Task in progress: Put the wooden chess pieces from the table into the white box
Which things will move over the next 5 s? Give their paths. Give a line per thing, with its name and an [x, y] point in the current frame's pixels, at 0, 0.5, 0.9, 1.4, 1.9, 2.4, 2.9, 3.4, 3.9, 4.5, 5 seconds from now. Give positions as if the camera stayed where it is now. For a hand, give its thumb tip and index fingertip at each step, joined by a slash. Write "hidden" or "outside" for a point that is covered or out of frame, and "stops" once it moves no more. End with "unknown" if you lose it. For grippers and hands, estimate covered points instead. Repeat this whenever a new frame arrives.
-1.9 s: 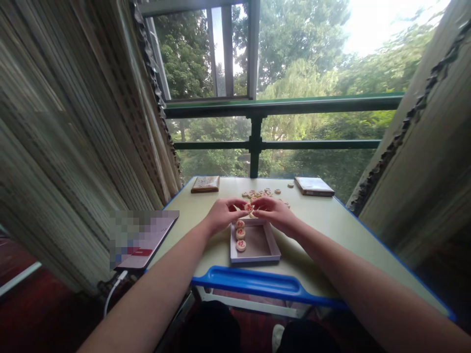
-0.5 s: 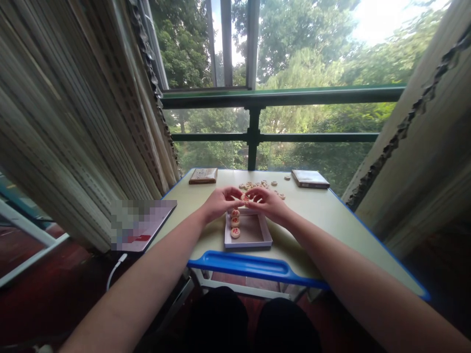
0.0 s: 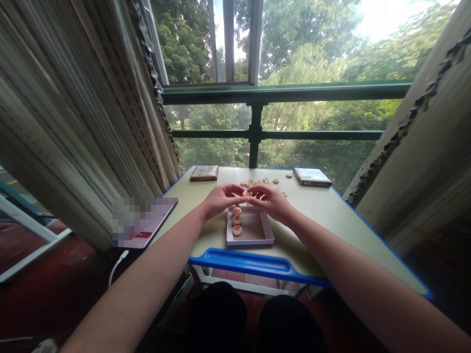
round wooden chess piece with red character: [246, 195] [261, 200] hidden hidden hidden hidden hidden hidden hidden hidden hidden
left hand: [247, 200]/[245, 193] [239, 200]/[239, 200] [238, 195]/[236, 197] [248, 181]/[247, 185] [250, 186]/[251, 189] [252, 190]/[252, 193] [251, 187]/[254, 190] [252, 188]/[253, 186] [252, 190]/[253, 192] stops
right hand: [245, 200]/[245, 194] [261, 197]/[263, 198] [274, 193]/[273, 192] [261, 192]/[259, 193] [262, 192]/[259, 193] [275, 198]/[273, 199] [270, 193]/[266, 192] [266, 196]/[258, 196] [266, 198]/[259, 196] [270, 196]/[265, 197] [280, 195]/[278, 194]

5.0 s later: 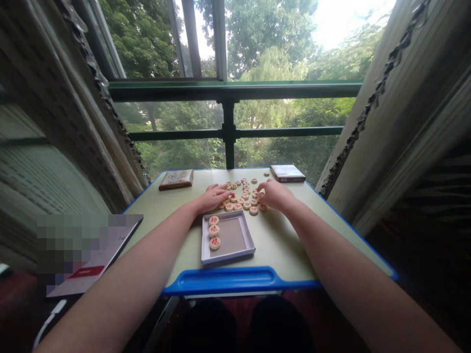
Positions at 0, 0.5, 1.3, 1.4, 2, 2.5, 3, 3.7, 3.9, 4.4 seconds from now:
round wooden chess piece with red character: hidden hidden hidden hidden [255, 194] [254, 194] [252, 198] [233, 233] [235, 232] [219, 232]
left hand: [229, 193]/[233, 195] [226, 190]/[228, 191] [209, 216]/[209, 216] [209, 216]/[209, 216] [211, 216]/[210, 217] [220, 213]/[215, 216] stops
right hand: [259, 195]/[257, 193] [261, 194]/[259, 194] [250, 197]/[252, 195] [250, 194]/[252, 191] [252, 193]/[252, 193] [255, 191]/[254, 192] [252, 193]/[253, 192] [235, 232]/[232, 232] [236, 232]/[234, 229] [226, 233]/[224, 231]

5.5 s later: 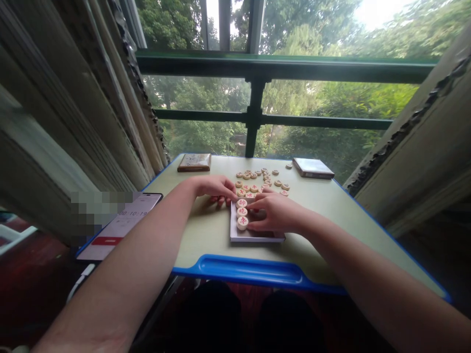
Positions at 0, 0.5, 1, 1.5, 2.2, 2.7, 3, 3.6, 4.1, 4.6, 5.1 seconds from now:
round wooden chess piece with red character: hidden hidden hidden hidden hidden hidden [261, 191] [256, 192] [256, 205] [258, 221] [256, 222]
left hand: [239, 201]/[234, 202] [239, 202]/[234, 202] [240, 201]/[234, 201] [243, 187]/[236, 193] [245, 188]/[246, 183] [247, 185]/[243, 183] [249, 182]/[245, 181] [245, 184]/[244, 186] [241, 176]/[238, 178] stops
right hand: [248, 225]/[250, 218] [251, 224]/[255, 221] [255, 222]/[247, 222] [260, 193]/[256, 195] [256, 199]/[252, 199] [259, 190]/[256, 194] [266, 181]/[261, 184] [257, 186]/[254, 191] [259, 205]/[254, 209] [270, 222]/[258, 227] [259, 223]/[258, 220]

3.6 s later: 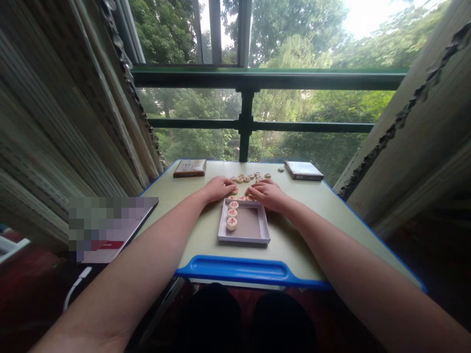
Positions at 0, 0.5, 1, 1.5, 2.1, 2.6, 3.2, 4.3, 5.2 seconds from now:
round wooden chess piece with red character: [248, 195] [246, 208] [248, 223] [247, 223] [242, 230] [234, 233] [231, 233] stops
left hand: [237, 188]/[236, 190] [234, 180]/[231, 183] [234, 179]/[233, 181] [232, 180]/[231, 182] [233, 185]/[231, 190] [235, 190]/[231, 195] [238, 194]/[232, 200] [233, 195]/[229, 200] [231, 196]/[229, 201]
right hand: [248, 189]/[246, 195] [249, 207]/[244, 211] [258, 223]/[247, 228] [248, 225]/[248, 222] [249, 230]/[246, 228] [241, 233]/[239, 232] [237, 233]/[237, 232] [239, 215]/[237, 218] [240, 220]/[237, 224]

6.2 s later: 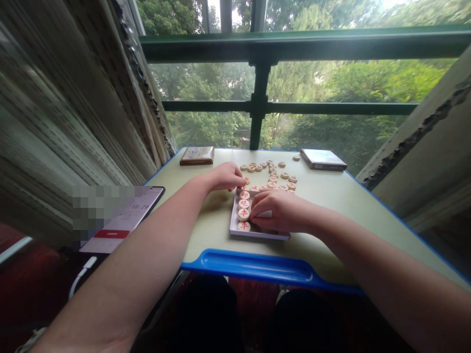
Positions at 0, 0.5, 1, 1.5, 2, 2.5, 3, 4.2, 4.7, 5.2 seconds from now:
left hand: [242, 184]/[240, 190] [243, 185]/[240, 190] [245, 183]/[241, 190] [248, 180]/[243, 185] [243, 180]/[248, 179] [239, 176]/[249, 174] [245, 177]/[246, 173] [249, 176]/[251, 175] [258, 179]/[253, 186] [250, 178]/[252, 180]
right hand: [255, 218]/[251, 225] [257, 227]/[251, 233] [264, 195]/[261, 200] [277, 181]/[273, 183] [273, 181]/[271, 182] [275, 180]/[273, 182] [275, 179]/[272, 180] [269, 187]/[262, 192] [271, 180]/[267, 187] [284, 182]/[273, 187]

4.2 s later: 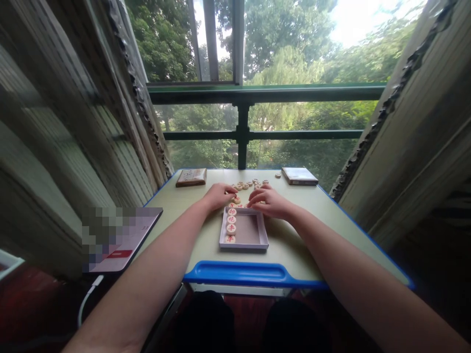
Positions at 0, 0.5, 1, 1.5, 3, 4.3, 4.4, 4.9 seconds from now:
left hand: [236, 195]/[238, 193] [242, 197]/[239, 203] [237, 197]/[239, 198] stops
right hand: [252, 204]/[247, 208] [253, 197]/[251, 203] [265, 198]/[257, 203] [272, 197]/[258, 197] [259, 199]/[258, 199] [274, 212]/[265, 208] stops

